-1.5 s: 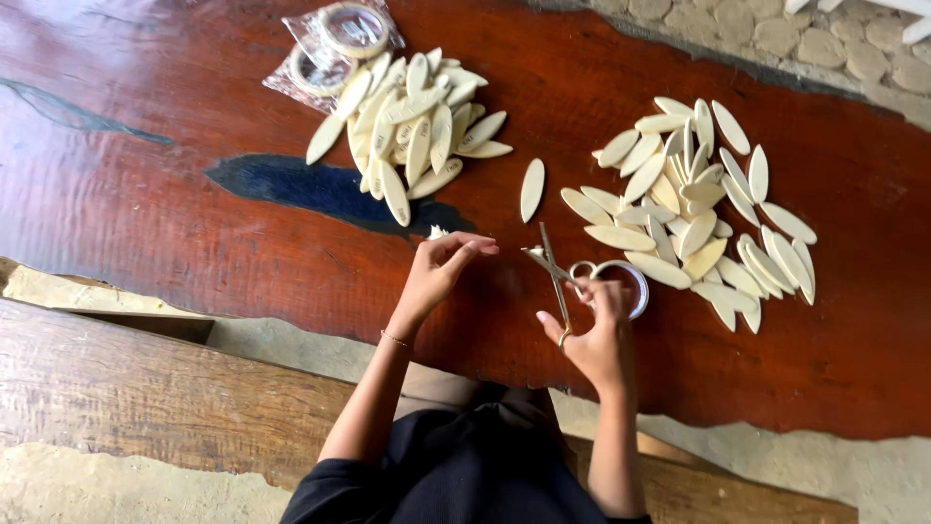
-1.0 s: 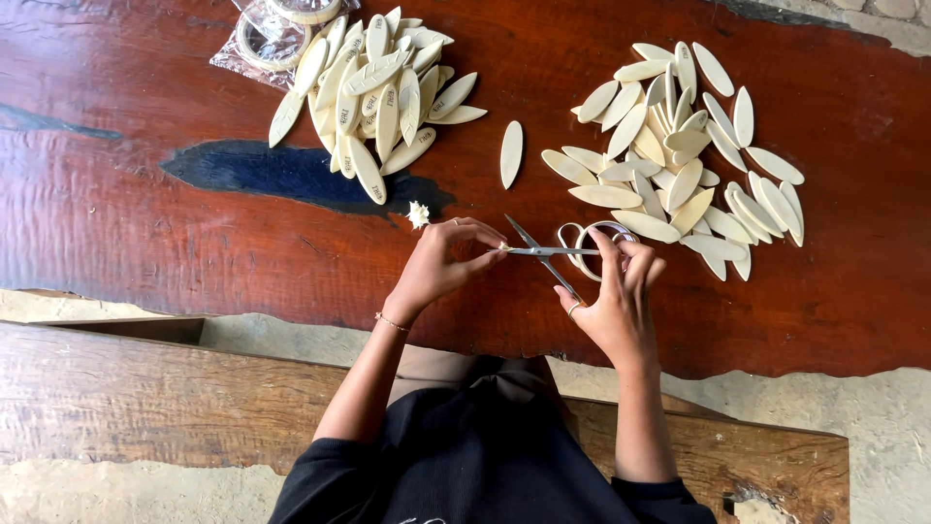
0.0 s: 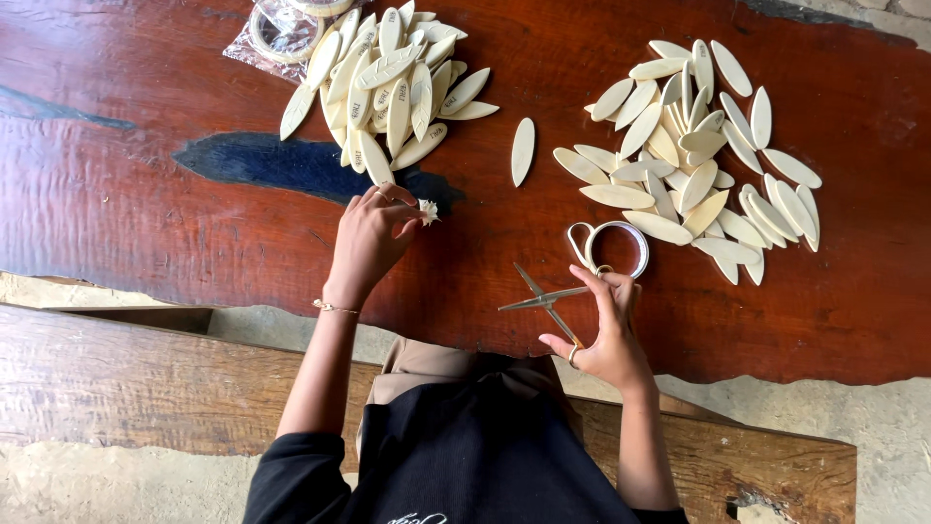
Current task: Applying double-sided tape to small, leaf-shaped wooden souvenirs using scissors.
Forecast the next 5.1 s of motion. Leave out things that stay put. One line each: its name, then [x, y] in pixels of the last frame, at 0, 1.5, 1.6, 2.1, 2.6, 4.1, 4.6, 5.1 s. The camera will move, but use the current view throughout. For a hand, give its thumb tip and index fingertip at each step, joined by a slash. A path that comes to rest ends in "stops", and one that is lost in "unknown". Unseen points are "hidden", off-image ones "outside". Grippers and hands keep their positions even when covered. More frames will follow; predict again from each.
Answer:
metal scissors with gold handles: [550, 301] [491, 276] stops
roll of double-sided tape: [617, 252] [618, 248] [619, 252] [620, 252] [639, 262] [638, 276] [691, 281] [673, 297]
left hand: [415, 224]/[419, 219] [743, 491]/[755, 476] [643, 356]/[640, 343] [584, 276]/[568, 256] [577, 260]/[571, 254] [522, 251]/[539, 200] [505, 243]/[517, 201] [514, 218]/[515, 219]
right hand: [541, 341]/[571, 270] [594, 286]/[595, 272] [606, 289]/[615, 265] [608, 283]/[609, 278] [634, 290]/[635, 287] [669, 308]/[662, 321] [656, 298]/[674, 306] [530, 263]/[533, 245]

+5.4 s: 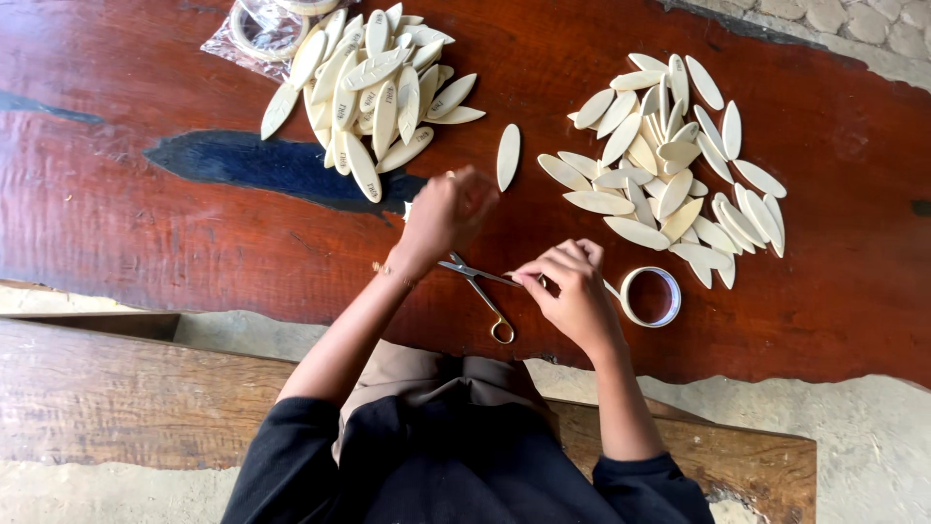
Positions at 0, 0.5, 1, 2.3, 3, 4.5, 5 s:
leaf-shaped wooden piece: [508, 156] [518, 145] [525, 188] hidden hidden hidden hidden
left hand: [499, 200]/[496, 188] [529, 166]/[525, 154] [518, 188]/[527, 184] [572, 185]/[586, 158] [540, 174]/[548, 165] [531, 255]/[548, 233] [528, 250]/[548, 234]
right hand: [519, 276]/[519, 274] [551, 293]/[553, 291] [534, 293]/[534, 290] [514, 312]/[516, 308] [531, 303]/[532, 300] [533, 250]/[534, 256] [528, 251]/[532, 255]

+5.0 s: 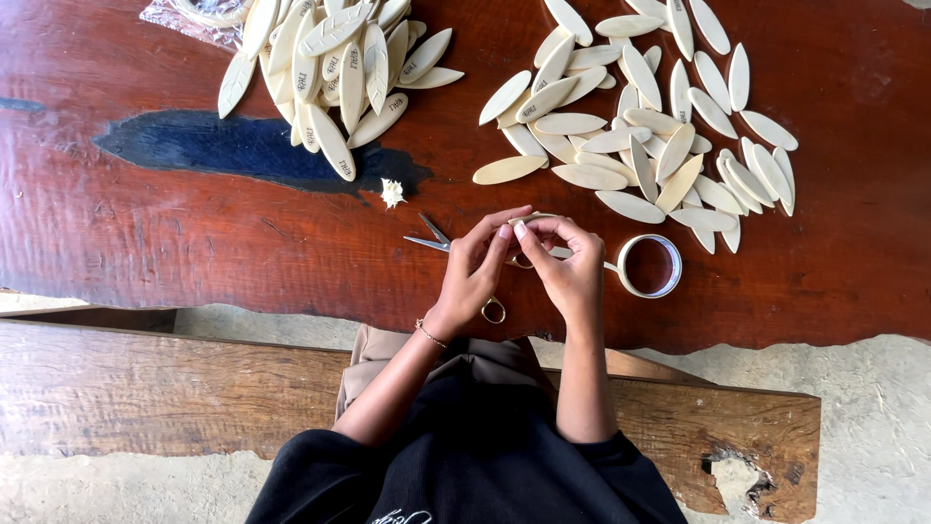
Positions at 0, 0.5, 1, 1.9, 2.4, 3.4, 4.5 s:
leaf-shaped wooden piece: [528, 220] [521, 208] [510, 152] [513, 153] [505, 153] [509, 158] [501, 155]
left hand: [511, 227]/[533, 209] [514, 207]/[533, 195] [475, 143]/[498, 143] [496, 150]/[505, 141] [488, 146]/[496, 139] [496, 154]/[503, 147] [489, 150]/[498, 153]
right hand: [512, 228]/[517, 232] [515, 213]/[514, 214] [501, 159]/[513, 146] [501, 161]/[521, 148] [502, 163]/[512, 143] [502, 169]/[513, 160] [498, 172]/[511, 152]

